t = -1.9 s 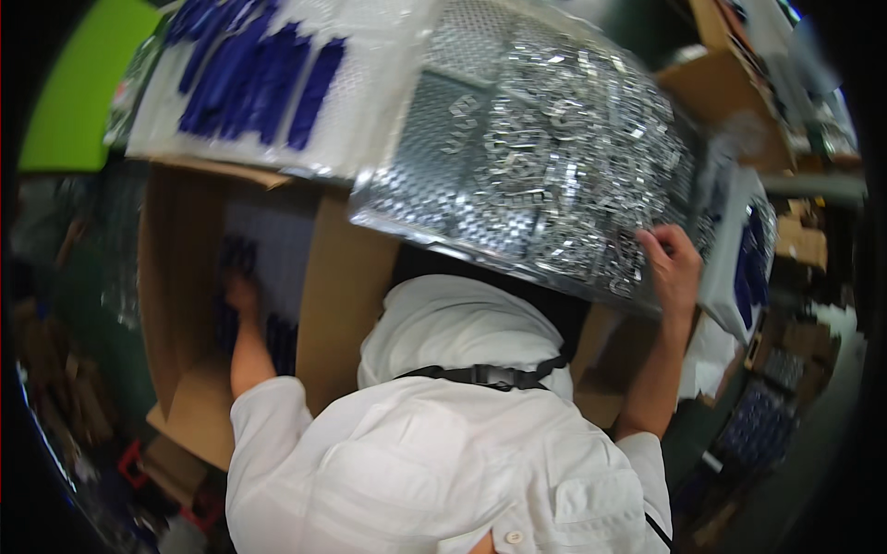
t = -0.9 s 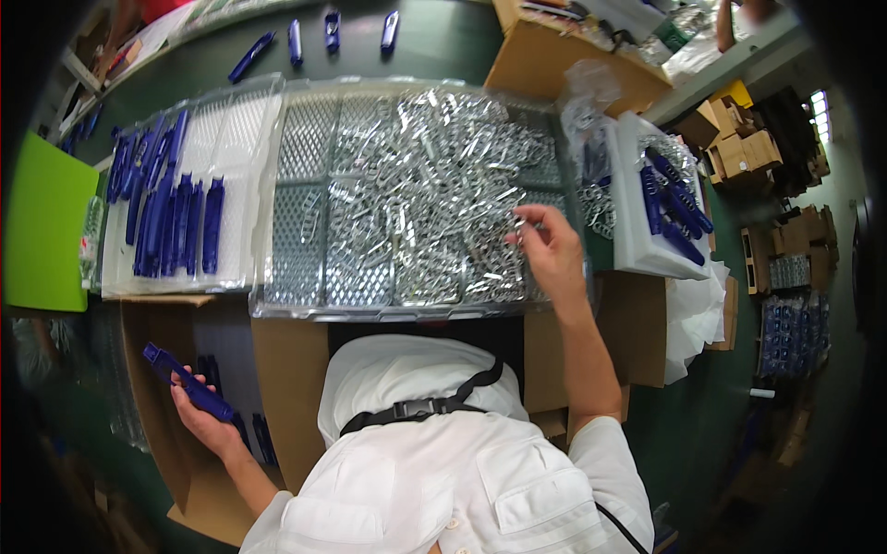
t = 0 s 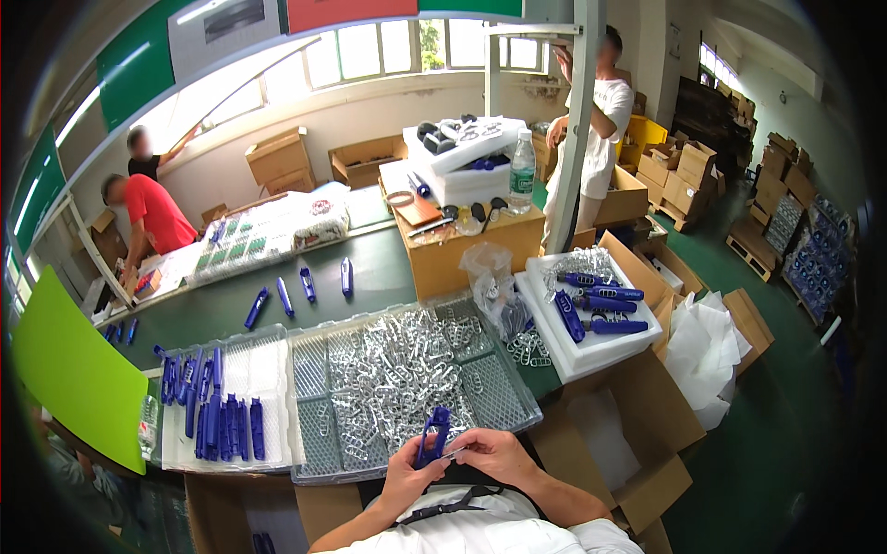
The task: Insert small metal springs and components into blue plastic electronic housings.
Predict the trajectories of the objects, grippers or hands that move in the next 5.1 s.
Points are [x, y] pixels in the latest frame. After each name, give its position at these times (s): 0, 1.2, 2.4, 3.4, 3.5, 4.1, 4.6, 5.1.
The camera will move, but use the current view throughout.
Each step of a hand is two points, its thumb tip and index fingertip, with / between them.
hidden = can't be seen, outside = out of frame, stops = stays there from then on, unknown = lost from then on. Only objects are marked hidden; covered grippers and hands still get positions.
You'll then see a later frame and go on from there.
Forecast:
blue plastic housing: [432, 438] [419, 450] [436, 445] [446, 446] [447, 440] [444, 424] stops
chrome oval insert: [455, 452] [450, 418] [431, 444] hidden hidden hidden hidden [448, 426]
left hand: [448, 460]/[439, 440] [405, 453]/[430, 436] [435, 458]/[442, 461] [449, 449]/[455, 460] [446, 446]/[454, 458] [441, 433]/[449, 435] [453, 429]/[461, 437] [451, 437]/[454, 433]
right hand: [456, 454]/[451, 445] [451, 422]/[452, 411] [435, 442]/[439, 426] [449, 440]/[440, 430] [449, 436]/[439, 430] [441, 422]/[435, 416] [453, 422]/[446, 406] [455, 423]/[468, 402]

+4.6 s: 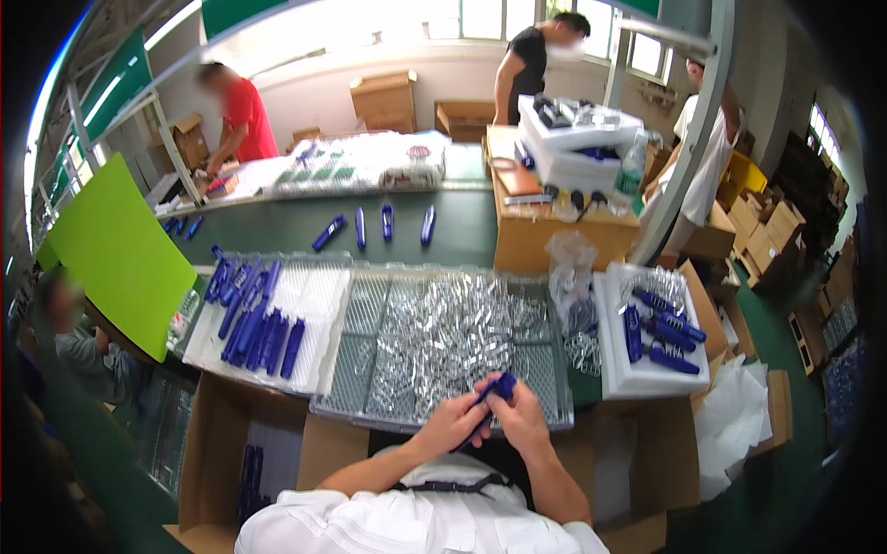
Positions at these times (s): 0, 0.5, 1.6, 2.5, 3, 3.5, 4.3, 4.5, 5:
blue plastic housing: [488, 400] [501, 415] [500, 420] [499, 425] [508, 423] [506, 419] [487, 431] [461, 347] [375, 218]
chrome oval insert: hidden [484, 400] [465, 398] [460, 406] [472, 405] [473, 402] [479, 401] [458, 328] hidden
left hand: [487, 403]/[491, 414] [482, 412]/[486, 408] [457, 422]/[470, 402] [458, 422]/[469, 409] [463, 410]/[467, 418] [464, 410]/[466, 408] [450, 418]/[451, 383] [431, 350]/[430, 329] [328, 239]/[326, 227]
right hand: [489, 397]/[489, 379] [493, 399]/[514, 383] [477, 394]/[483, 390] [473, 398]/[479, 399] [480, 400]/[486, 385] [477, 395]/[485, 380] [498, 396]/[501, 377] [510, 400]/[513, 381] [512, 399]/[511, 384]

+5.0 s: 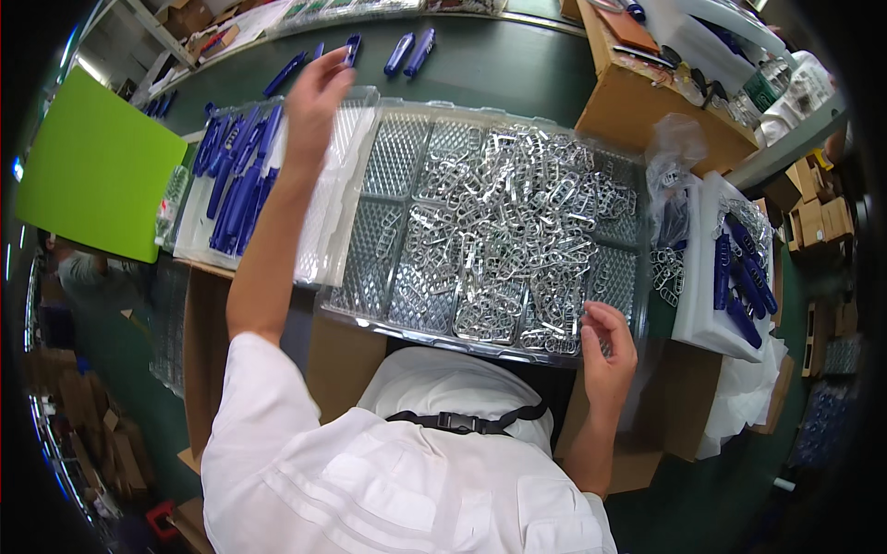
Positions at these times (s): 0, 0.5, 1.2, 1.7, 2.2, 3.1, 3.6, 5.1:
blue plastic housing: hidden hidden [267, 344] [252, 351] [436, 344] [515, 347] [523, 342] [549, 354]
chrome oval insert: hidden hidden [575, 296] [576, 297] [546, 342] [508, 357] [523, 343] [563, 357]
left hand: [345, 67]/[345, 51] [246, 377]/[245, 370] [273, 353]/[259, 347] [255, 360]/[251, 356] [397, 332]/[450, 324] [501, 361]/[523, 351] [515, 350]/[510, 362] [514, 368]/[543, 327]
right hand: [587, 330]/[592, 310] [568, 265]/[562, 250] [579, 296]/[583, 284] [583, 294]/[581, 281] [562, 336]/[570, 322] [529, 345]/[538, 344] [529, 337]/[552, 315] [585, 343]/[601, 333]

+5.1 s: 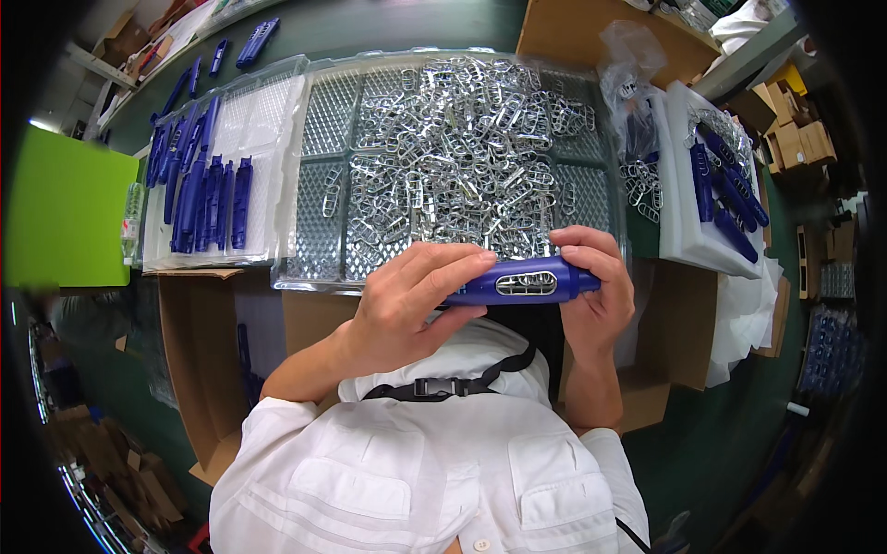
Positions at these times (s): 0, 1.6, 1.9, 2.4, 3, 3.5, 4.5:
blue plastic housing: [510, 283] [495, 259] [480, 252] [470, 248] [487, 250] [475, 262] [476, 276]
chrome oval insert: [527, 284] [505, 257] [504, 256] [501, 252] [498, 248] [479, 252] hidden
left hand: [475, 306]/[491, 249] [470, 289]/[478, 296] [460, 283]/[466, 283] [454, 276]/[447, 261] [467, 270]/[472, 272] [457, 269]/[475, 257] [473, 269]/[491, 262]
right hand: [553, 266]/[566, 249] [490, 261]/[498, 222] [490, 253]/[495, 211] [472, 258]/[477, 218] [488, 265]/[491, 236] [507, 266]/[509, 234] [724, 155]/[732, 145]

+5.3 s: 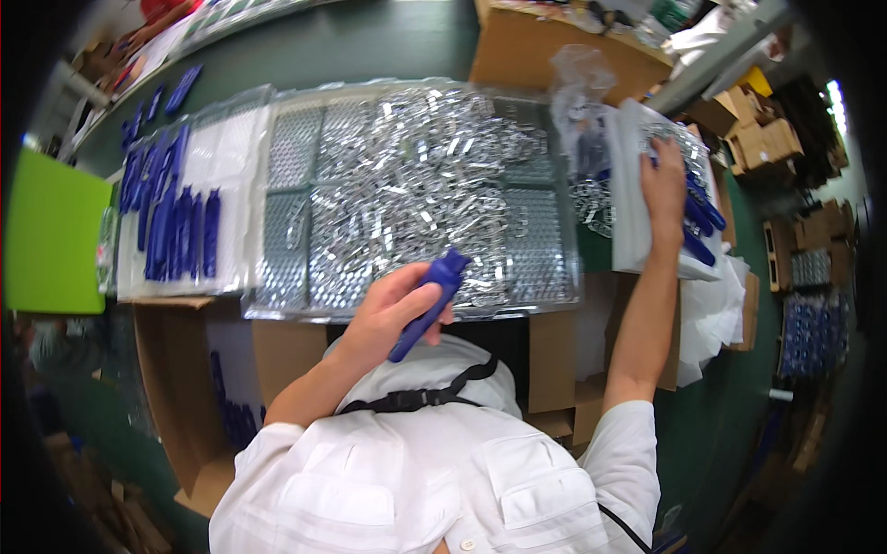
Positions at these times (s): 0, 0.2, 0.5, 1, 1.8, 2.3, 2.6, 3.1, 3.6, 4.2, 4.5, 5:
blue plastic housing: [428, 303] [434, 300] [434, 310] [429, 313] [439, 323] [438, 334] [446, 332] [450, 340] [446, 347] [450, 350] [449, 353] [453, 357]
chrome oval insert: hidden [437, 288] [438, 300] [430, 302] hidden hidden [453, 321] hidden hidden [459, 327] [457, 332] [455, 339]
left hand: [428, 284]/[444, 277] [436, 288]/[454, 273] [435, 298]/[456, 288] [432, 298]/[451, 296] [443, 314]/[459, 311] [446, 324]/[462, 319] [450, 322]/[465, 314] [445, 326]/[449, 306] [443, 330]/[450, 316] [443, 343]/[459, 323] [441, 349]/[457, 324] [438, 352]/[452, 335]
right hand: [641, 154]/[646, 137] [576, 213]/[570, 176] [473, 294]/[465, 246] [457, 302]/[457, 249] [461, 322]/[471, 267] [461, 334]/[475, 277] [472, 330]/[478, 268] [478, 324]/[475, 272] [479, 319]/[471, 273] [488, 315]/[475, 276] [482, 321]/[472, 283] [482, 329]/[466, 287]

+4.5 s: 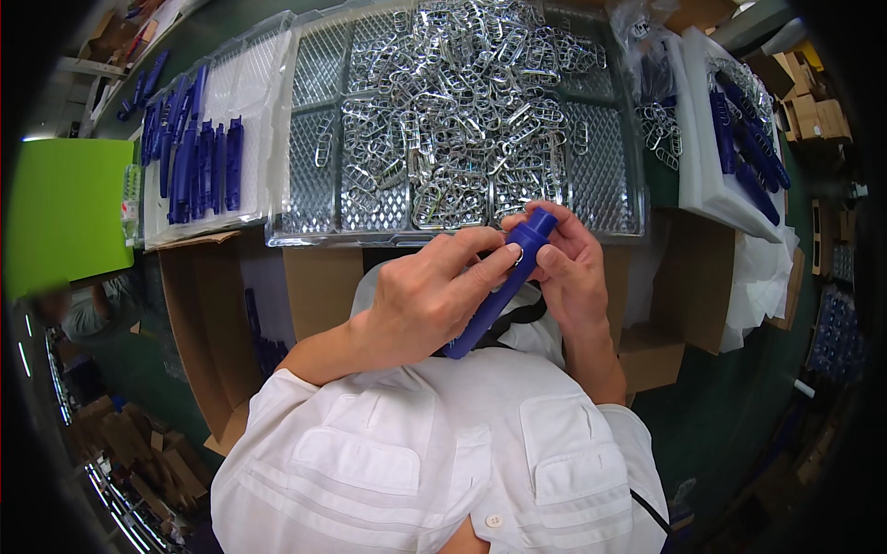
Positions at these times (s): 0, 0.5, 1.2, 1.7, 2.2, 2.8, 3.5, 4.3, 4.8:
blue plastic housing: [500, 283] [504, 288] [491, 292] [492, 294] [517, 254] [513, 247] [507, 251] [500, 251] [492, 258]
left hand: [491, 278]/[513, 248] [488, 281]/[506, 261] [484, 264]/[496, 232] [491, 268]/[510, 234] [519, 270]/[522, 254] [517, 267]/[512, 258] [508, 265]/[526, 222] [495, 257]/[517, 222] [487, 257]/[512, 235]
right hand: [541, 247]/[530, 202] [541, 256]/[523, 206] [524, 254]/[511, 205] [531, 262]/[520, 211] [557, 267]/[554, 201] [545, 256]/[534, 204] [537, 263]/[527, 214] [526, 249]/[515, 210] [512, 260]/[506, 214]

